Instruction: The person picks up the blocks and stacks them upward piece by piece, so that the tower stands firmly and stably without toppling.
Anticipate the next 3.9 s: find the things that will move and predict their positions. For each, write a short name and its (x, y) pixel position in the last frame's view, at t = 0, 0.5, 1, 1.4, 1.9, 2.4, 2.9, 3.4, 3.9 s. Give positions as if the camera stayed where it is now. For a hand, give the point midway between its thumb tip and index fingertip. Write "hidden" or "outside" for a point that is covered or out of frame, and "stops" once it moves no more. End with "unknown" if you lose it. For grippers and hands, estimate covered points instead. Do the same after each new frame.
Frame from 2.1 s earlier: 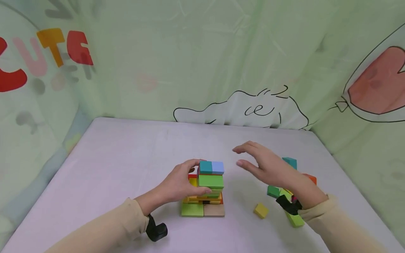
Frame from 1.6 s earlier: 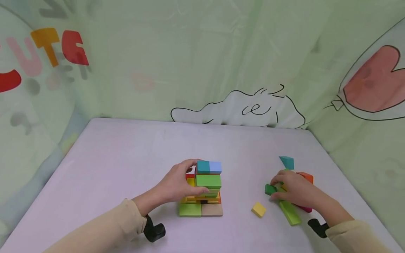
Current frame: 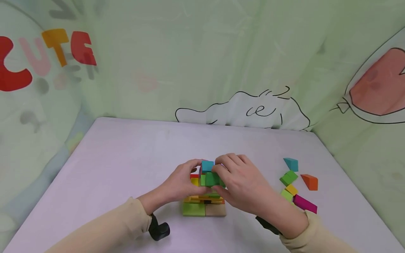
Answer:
light green square block: (287, 195) (287, 195) (287, 195) (287, 195) (287, 195) (287, 195) (287, 195) (272, 193) (270, 195)
right hand: (224, 182) (220, 181) (214, 182) (211, 184) (212, 185) (235, 168) (293, 193) (280, 197) (280, 200)

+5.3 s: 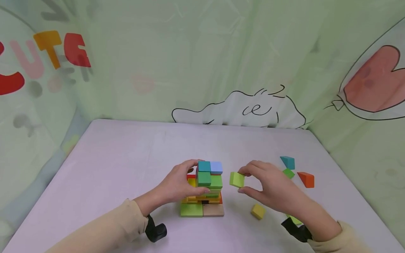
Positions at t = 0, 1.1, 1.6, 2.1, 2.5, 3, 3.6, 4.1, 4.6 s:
light green square block: (237, 180) (217, 179) stops
right hand: (248, 184) (231, 182) (231, 180) (235, 177) (233, 177) (233, 177) (233, 177) (238, 178) (242, 179)

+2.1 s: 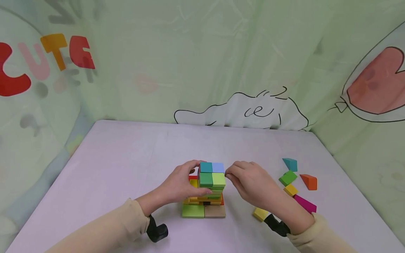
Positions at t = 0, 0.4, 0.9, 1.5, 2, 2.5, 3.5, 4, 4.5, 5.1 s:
orange-yellow square block: (290, 190) (290, 190) (290, 190) (290, 190) (290, 190) (290, 190) (291, 191) (276, 189) (273, 186) (213, 160)
right hand: (236, 178) (235, 178) (234, 179) (234, 178) (240, 179) (244, 180) (301, 192) (290, 196) (283, 188) (228, 163)

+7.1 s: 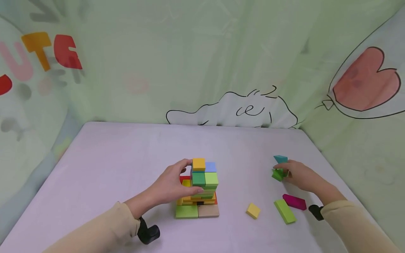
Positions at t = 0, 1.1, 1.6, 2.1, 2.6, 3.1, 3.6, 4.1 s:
green square block: (277, 176) (233, 163) (212, 165) stops
right hand: (289, 175) (246, 166) (225, 166) (224, 166) (223, 166) (234, 154) (290, 170) (289, 175)

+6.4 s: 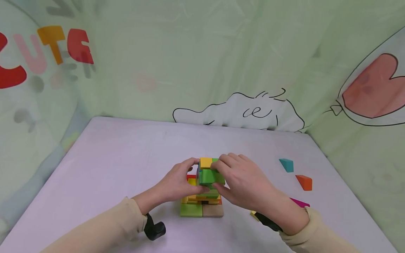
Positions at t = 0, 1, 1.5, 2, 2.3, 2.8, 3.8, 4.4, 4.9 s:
yellow square block: (254, 214) (254, 214) (254, 214) (254, 214) (254, 214) (256, 211) (222, 177) (220, 175) (220, 175)
right hand: (224, 178) (219, 178) (219, 178) (223, 177) (253, 189) (266, 216) (235, 179) (231, 180) (231, 177)

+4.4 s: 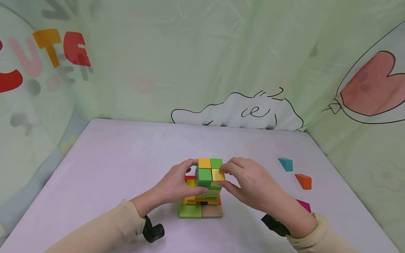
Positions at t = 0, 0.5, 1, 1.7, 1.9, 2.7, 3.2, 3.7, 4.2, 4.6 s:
long light green block: hidden hidden hidden (287, 212) (287, 212) (278, 213) (271, 211) (236, 160) (212, 159) (211, 161)
right hand: (230, 180) (230, 177) (235, 164) (249, 165) (278, 182) (287, 215) (285, 215) (253, 166) (230, 161) (230, 163)

